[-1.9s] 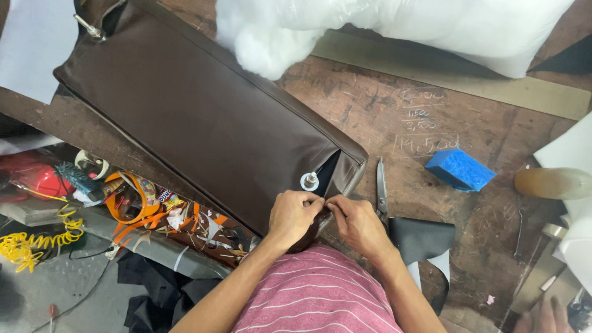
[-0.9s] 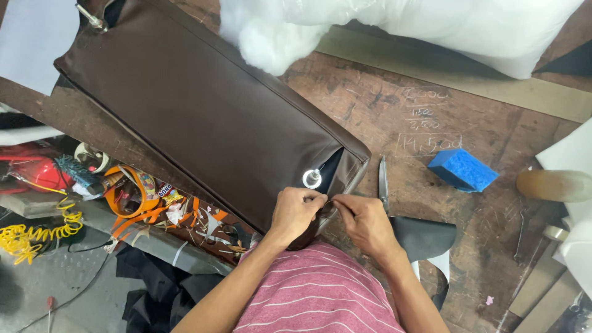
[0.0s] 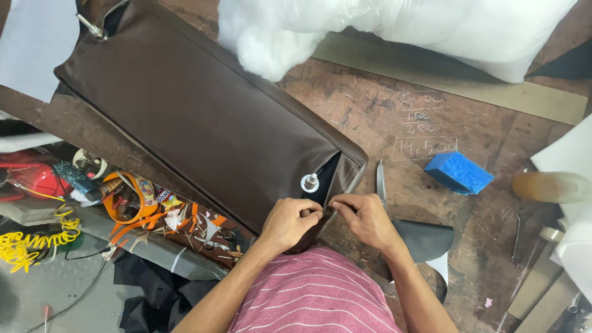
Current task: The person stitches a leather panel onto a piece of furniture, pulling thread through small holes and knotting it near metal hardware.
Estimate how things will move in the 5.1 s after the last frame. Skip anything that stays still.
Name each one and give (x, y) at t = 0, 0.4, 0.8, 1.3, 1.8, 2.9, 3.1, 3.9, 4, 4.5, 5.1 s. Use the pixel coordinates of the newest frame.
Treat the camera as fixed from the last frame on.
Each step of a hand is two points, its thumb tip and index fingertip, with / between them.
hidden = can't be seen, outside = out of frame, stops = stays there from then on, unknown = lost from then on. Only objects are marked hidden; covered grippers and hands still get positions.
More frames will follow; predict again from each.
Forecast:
right hand: (336, 206)/(332, 201) (337, 208)/(332, 202) (336, 208)/(331, 204) (336, 208)/(330, 207) (338, 210)/(334, 205) (334, 212)/(330, 207) (332, 213)/(329, 207) (337, 211)/(329, 202) (337, 211)/(329, 201) (334, 209)/(328, 208) (331, 208)/(324, 212)

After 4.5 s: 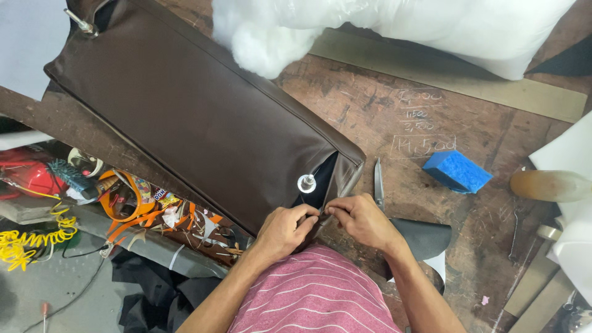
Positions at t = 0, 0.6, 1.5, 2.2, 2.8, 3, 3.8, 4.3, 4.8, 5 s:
metal sewing needle: (324, 212) (324, 211) (334, 204) (326, 206) (340, 202) hidden hidden hidden outside (356, 309)
brown sewing thread: hidden hidden (323, 216) (322, 214) (329, 213) (315, 249) (313, 215) (301, 207) (293, 203) (285, 195)
left hand: (315, 219)/(317, 216) (314, 219)/(317, 215) (315, 228)/(305, 227) (317, 224)/(313, 214) (320, 231)/(322, 226) (312, 261)/(311, 256) (289, 280)/(300, 278) (245, 228)/(246, 231) (237, 215)/(236, 217) (236, 210)/(237, 213)
right hand: (333, 210)/(326, 208) (329, 209)/(322, 212) (335, 204)/(332, 204) (333, 204)/(327, 204) (347, 199)/(345, 195) (370, 211)/(373, 193) outside outside outside (357, 332)/(347, 322)

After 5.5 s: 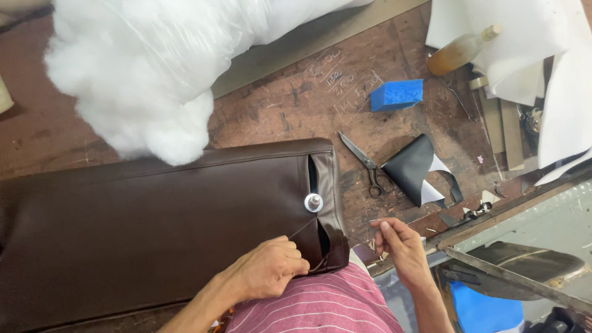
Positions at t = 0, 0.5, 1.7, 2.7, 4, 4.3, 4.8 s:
metal sewing needle: (376, 221) (366, 229) (334, 220) (323, 217) (324, 211) (326, 212) (328, 216)
brown sewing thread: (303, 228) (318, 239) (320, 231) (322, 229) (325, 230) (327, 232) (328, 235)
left hand: (294, 274)/(300, 276) (305, 243)/(306, 243) (310, 225)/(301, 231) stops
right hand: (384, 226)/(372, 227) (381, 232)/(370, 229) (340, 222)/(344, 218) (330, 220)/(332, 217) (327, 213)/(329, 214) (327, 215)/(329, 216) (334, 216)/(337, 216)

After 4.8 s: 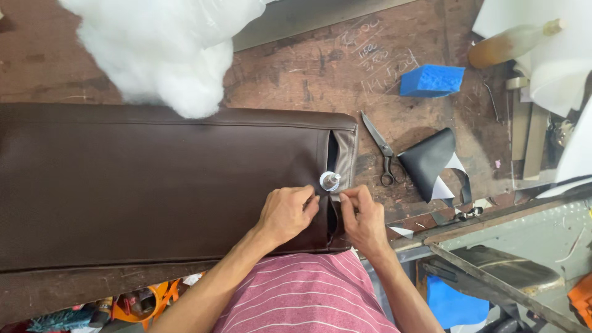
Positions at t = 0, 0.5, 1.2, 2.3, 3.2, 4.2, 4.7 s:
left hand: (317, 199)/(306, 203) (318, 199)/(309, 203) (321, 204)/(306, 203) (325, 213)/(303, 210) stops
right hand: (343, 195)/(346, 196) (337, 198)/(341, 196) (341, 193)/(338, 188) stops

